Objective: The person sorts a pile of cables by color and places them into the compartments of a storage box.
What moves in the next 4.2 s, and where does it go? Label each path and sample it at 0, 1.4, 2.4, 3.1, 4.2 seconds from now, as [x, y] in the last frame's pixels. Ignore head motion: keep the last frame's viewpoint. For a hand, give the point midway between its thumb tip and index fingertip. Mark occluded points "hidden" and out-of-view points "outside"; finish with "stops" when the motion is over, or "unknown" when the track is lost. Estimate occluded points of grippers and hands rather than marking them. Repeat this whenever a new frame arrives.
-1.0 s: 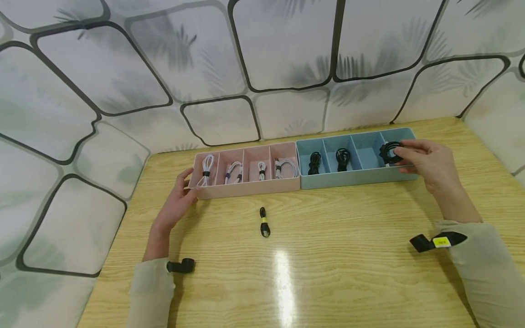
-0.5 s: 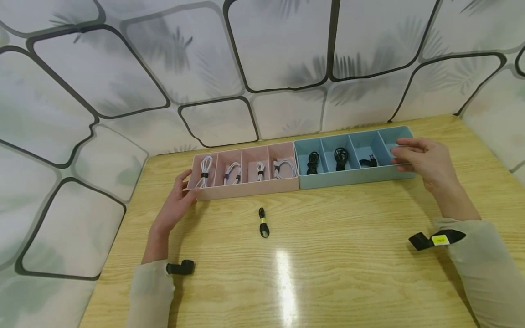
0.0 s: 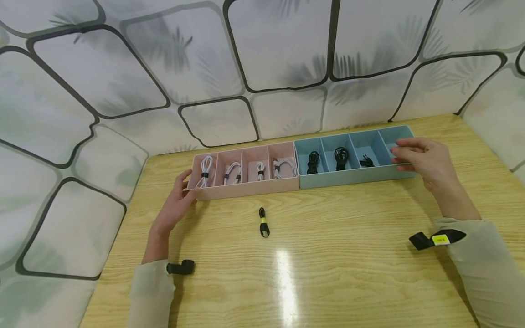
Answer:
black cable with yellow tie: [263, 222] [263, 222] [263, 222] [264, 222] [278, 197]
right hand: [394, 147] [347, 160] [261, 217] [258, 228] [280, 200]

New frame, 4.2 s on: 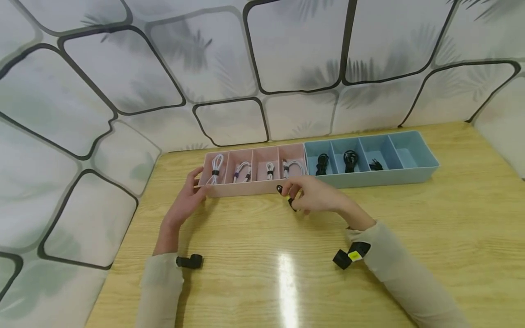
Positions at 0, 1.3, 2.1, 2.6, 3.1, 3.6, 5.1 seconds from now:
black cable with yellow tie: [287, 197] [357, 146] [406, 138] [416, 141] [420, 144] [403, 158] [403, 158]
right hand: [289, 200] [357, 147] [405, 140] [413, 142] [413, 143] [414, 142] [421, 135]

